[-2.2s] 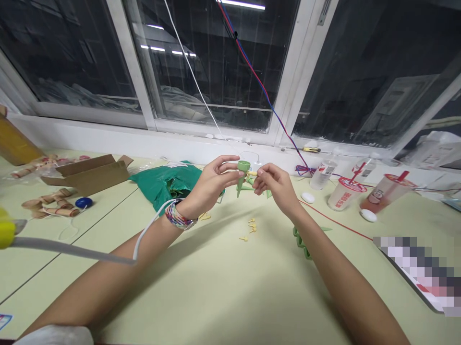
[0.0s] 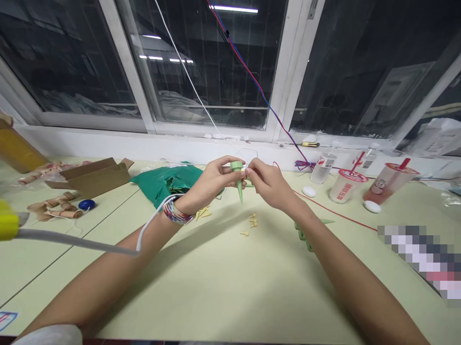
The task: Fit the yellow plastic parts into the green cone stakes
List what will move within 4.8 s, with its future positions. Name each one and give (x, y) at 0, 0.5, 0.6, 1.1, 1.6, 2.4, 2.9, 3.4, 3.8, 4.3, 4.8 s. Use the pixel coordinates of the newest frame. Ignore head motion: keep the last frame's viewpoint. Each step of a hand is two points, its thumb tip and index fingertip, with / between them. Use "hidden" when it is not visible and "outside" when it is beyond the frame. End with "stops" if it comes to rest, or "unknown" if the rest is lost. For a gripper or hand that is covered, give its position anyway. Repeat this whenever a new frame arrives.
green cone stake: (238, 175) (243, 177) (245, 179) (250, 174) (251, 176) (247, 177) (248, 185) (279, 196) (279, 190) stops
yellow plastic valve: (244, 172) (249, 171) hidden hidden hidden hidden hidden (283, 195) stops
left hand: (251, 174)/(248, 166) (251, 178)/(248, 168) (252, 179)/(248, 173) (245, 181)/(249, 167) (251, 173)/(248, 180) (250, 179)/(244, 184) (252, 186)/(247, 183) (245, 181)/(246, 176) (246, 181)/(247, 179) (247, 182)/(247, 182) (249, 183)/(250, 182)
right hand: (248, 169)/(253, 180) (245, 166)/(253, 180) (246, 170)/(253, 180) (244, 156)/(257, 177) (246, 166)/(252, 178) (245, 168)/(247, 180) (248, 179)/(250, 181) (284, 194)/(282, 193) (286, 191)/(285, 190) (283, 186)/(284, 186) (322, 219)/(313, 211)

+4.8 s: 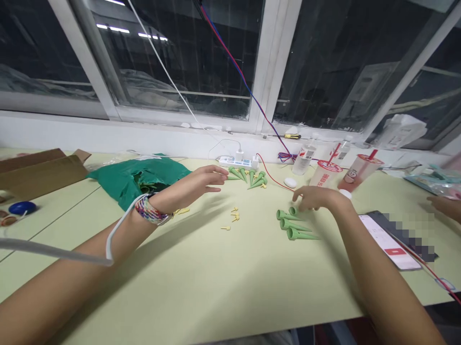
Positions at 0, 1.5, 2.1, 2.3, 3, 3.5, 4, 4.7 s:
green cone stake: (297, 211) (199, 154) (203, 157) (204, 158) (206, 160) (209, 158) (216, 160) (219, 161)
yellow plastic tube: hidden hidden hidden hidden (192, 221) (217, 164) (222, 157) (225, 157)
left hand: (229, 177)/(230, 176) (207, 146)/(202, 142) (210, 149)/(206, 145) (212, 149)/(208, 145) (213, 151)/(209, 147) (213, 150)/(210, 144) (219, 155)/(215, 145) (223, 162)/(217, 147)
right hand: (301, 210)/(293, 202) (192, 229)/(183, 222) (195, 220)/(191, 221) (194, 220)/(193, 223) (193, 221)/(193, 224) (214, 166)/(213, 166) (223, 158)/(227, 157) (228, 159)/(229, 162)

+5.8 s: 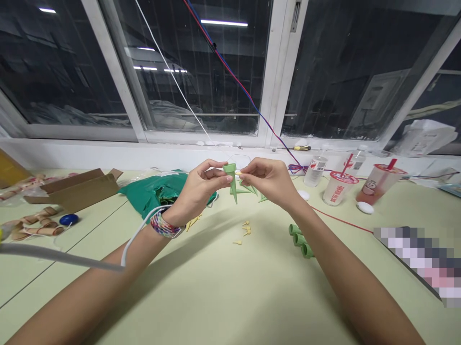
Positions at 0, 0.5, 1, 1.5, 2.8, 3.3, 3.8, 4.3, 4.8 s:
small yellow plastic tap: hidden hidden hidden hidden (248, 181) (244, 175) (245, 175) (241, 176) (240, 178)
right hand: (238, 176)/(243, 177) (237, 179)/(243, 180) (239, 179)/(242, 182) (239, 181)/(243, 182) (253, 187)/(249, 186) (249, 179)/(246, 180) (248, 180)/(247, 180) (248, 180)/(246, 181) (238, 181)/(242, 187)

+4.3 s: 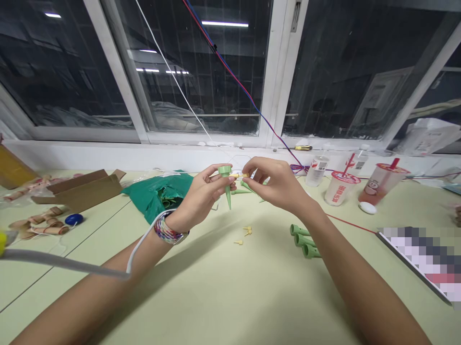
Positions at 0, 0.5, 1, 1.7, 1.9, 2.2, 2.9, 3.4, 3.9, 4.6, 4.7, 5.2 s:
green cone stake: (227, 181) (229, 185) (226, 182) (229, 185) (227, 186) (229, 178) (227, 176) (232, 189) (229, 184) stops
left hand: (237, 178)/(233, 168) (241, 182)/(235, 171) (237, 179)/(235, 171) (241, 184)/(238, 176) (235, 180)/(233, 181) (240, 188)/(236, 173) (238, 185)/(235, 175) (242, 182)/(238, 184) (241, 188)/(233, 177) (243, 189)/(235, 177) (243, 189)/(236, 184) (236, 193)/(233, 180)
right hand: (248, 180)/(246, 181) (239, 182)/(243, 187) (241, 182)/(240, 180) (240, 174)/(241, 180) (240, 181)/(237, 182) (240, 176)/(246, 190) (242, 178)/(251, 188) (239, 179)/(247, 187) (238, 177)/(246, 190) (237, 175)/(246, 189) (237, 178)/(246, 190) (235, 171)/(243, 191)

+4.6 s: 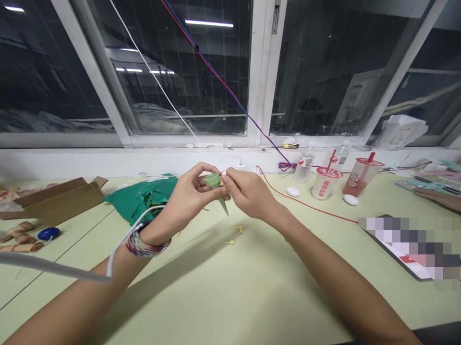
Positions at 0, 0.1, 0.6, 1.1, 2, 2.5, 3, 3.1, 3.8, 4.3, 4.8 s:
green cone stake: (215, 186) (215, 191) (215, 188) (217, 188) (216, 180) (219, 180) (223, 186) (222, 187) (251, 200) (248, 196) (248, 196)
yellow plastic tube: hidden hidden hidden (226, 185) (227, 182) (229, 188) (230, 194) (230, 194) (257, 204) (252, 199) (252, 199)
small yellow plastic tap: hidden hidden hidden (229, 188) hidden hidden hidden hidden (257, 207) (253, 201) (253, 201)
left hand: (230, 190)/(222, 179) (230, 190)/(223, 186) (224, 194)/(220, 181) (228, 183)/(225, 183) (226, 188)/(218, 186) (229, 187)/(221, 186) (230, 196)/(224, 197) (230, 196)/(226, 198) (228, 196)/(228, 192) (227, 197)/(228, 195) (228, 199)/(229, 197)
right hand: (223, 176)/(233, 189) (223, 179)/(234, 190) (221, 172)/(230, 192) (225, 174)/(233, 189) (225, 171)/(232, 185) (219, 183)/(217, 174) (223, 183)/(225, 185) (223, 184)/(225, 186) (258, 197)/(261, 198) (256, 183)/(259, 186) (262, 182)/(264, 186)

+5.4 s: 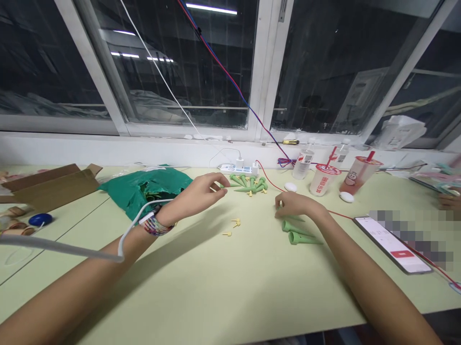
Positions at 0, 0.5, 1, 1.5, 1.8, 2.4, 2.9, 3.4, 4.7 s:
green cone stake: (285, 215) (219, 186) (179, 157) (187, 158) (196, 161) (200, 149) (208, 156) (210, 158) (206, 159)
yellow plastic tube: hidden hidden hidden hidden (199, 211) (210, 182) (215, 154) stops
left hand: (228, 190)/(230, 189) (235, 181)/(234, 175) (200, 151)/(201, 142) (202, 155)/(201, 141) (206, 159)/(205, 144) (207, 155)/(198, 135) (215, 159)/(206, 138) (214, 163)/(205, 147) (212, 160)/(208, 145)
right hand: (277, 216)/(278, 211) (230, 174)/(233, 175) (204, 215)/(197, 217) (201, 215)/(198, 217) (204, 210)/(206, 213) (214, 184)/(215, 182) (220, 155)/(223, 157) (226, 158)/(223, 163) (212, 161)/(223, 159)

